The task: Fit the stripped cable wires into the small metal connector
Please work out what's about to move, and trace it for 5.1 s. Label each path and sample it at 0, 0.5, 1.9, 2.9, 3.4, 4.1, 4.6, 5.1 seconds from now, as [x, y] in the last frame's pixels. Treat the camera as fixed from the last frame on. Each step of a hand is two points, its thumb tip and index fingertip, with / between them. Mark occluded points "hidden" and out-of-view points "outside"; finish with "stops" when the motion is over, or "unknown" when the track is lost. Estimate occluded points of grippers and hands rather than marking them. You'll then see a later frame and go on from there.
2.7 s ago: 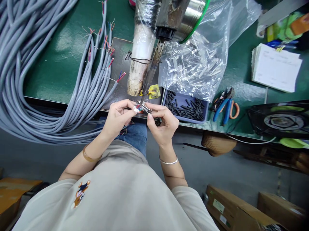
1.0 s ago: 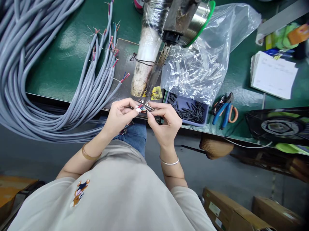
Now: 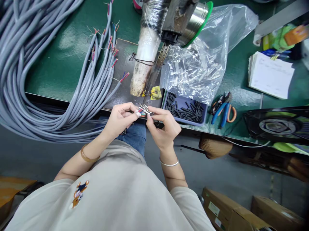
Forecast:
small metal connector: [146, 110] [144, 108] [145, 104] [145, 104] [144, 108] [142, 109] [142, 105] [143, 104]
left hand: [142, 116]/[136, 117] [140, 115]/[135, 117] [140, 111]/[136, 113] [142, 110]/[136, 112] [142, 114]/[135, 115] [143, 115]/[134, 115] [141, 111]/[133, 111] [139, 110]/[134, 109]
right hand: [148, 116]/[148, 120] [148, 115]/[148, 118] [148, 111]/[149, 117] [146, 109]/[146, 114] [155, 115]/[153, 115] [148, 117]/[145, 119] [148, 114]/[146, 121] [147, 112]/[147, 117]

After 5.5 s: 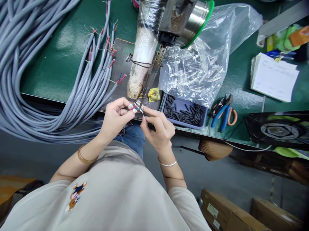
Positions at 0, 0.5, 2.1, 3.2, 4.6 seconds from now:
grey cable with stripped coloured wires: [134, 109] [134, 109] [126, 123] [129, 115] [130, 110]
small metal connector: [139, 107] [140, 107] [139, 120] [137, 110] [140, 105]
left hand: [136, 113]/[131, 112] [138, 113]/[131, 112] [133, 126]/[132, 121] [133, 114]/[133, 116] [134, 111]/[133, 112]
right hand: [143, 117]/[142, 123] [144, 115]/[143, 119] [176, 145]/[189, 139] [143, 119]/[142, 123] [143, 113]/[142, 117]

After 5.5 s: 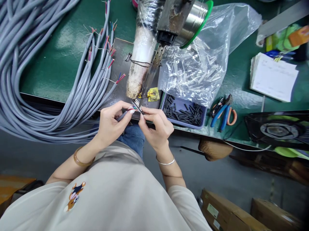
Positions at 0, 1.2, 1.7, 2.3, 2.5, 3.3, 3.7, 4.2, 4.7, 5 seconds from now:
grey cable with stripped coloured wires: [129, 111] [130, 111] [129, 114] [128, 112] [128, 111] [135, 120] [136, 133] [127, 127] [129, 118] [132, 111]
small metal connector: [138, 106] [138, 106] [138, 108] [136, 106] [137, 104] [144, 120] [146, 128] [137, 127] [135, 114] [138, 108]
left hand: [133, 111]/[132, 112] [133, 111]/[134, 112] [133, 114]/[134, 114] [131, 112]/[132, 113] [132, 111]/[132, 112] [141, 120]/[134, 121] [138, 136]/[139, 138] [134, 131]/[127, 126] [137, 123]/[128, 121] [136, 115]/[130, 114]
right hand: [142, 114]/[142, 121] [142, 114]/[141, 119] [142, 115]/[141, 121] [141, 114]/[140, 118] [141, 112]/[140, 116] [145, 125]/[146, 128] [145, 121]/[149, 125] [162, 130]/[166, 125] [141, 123]/[139, 128] [143, 117]/[142, 124]

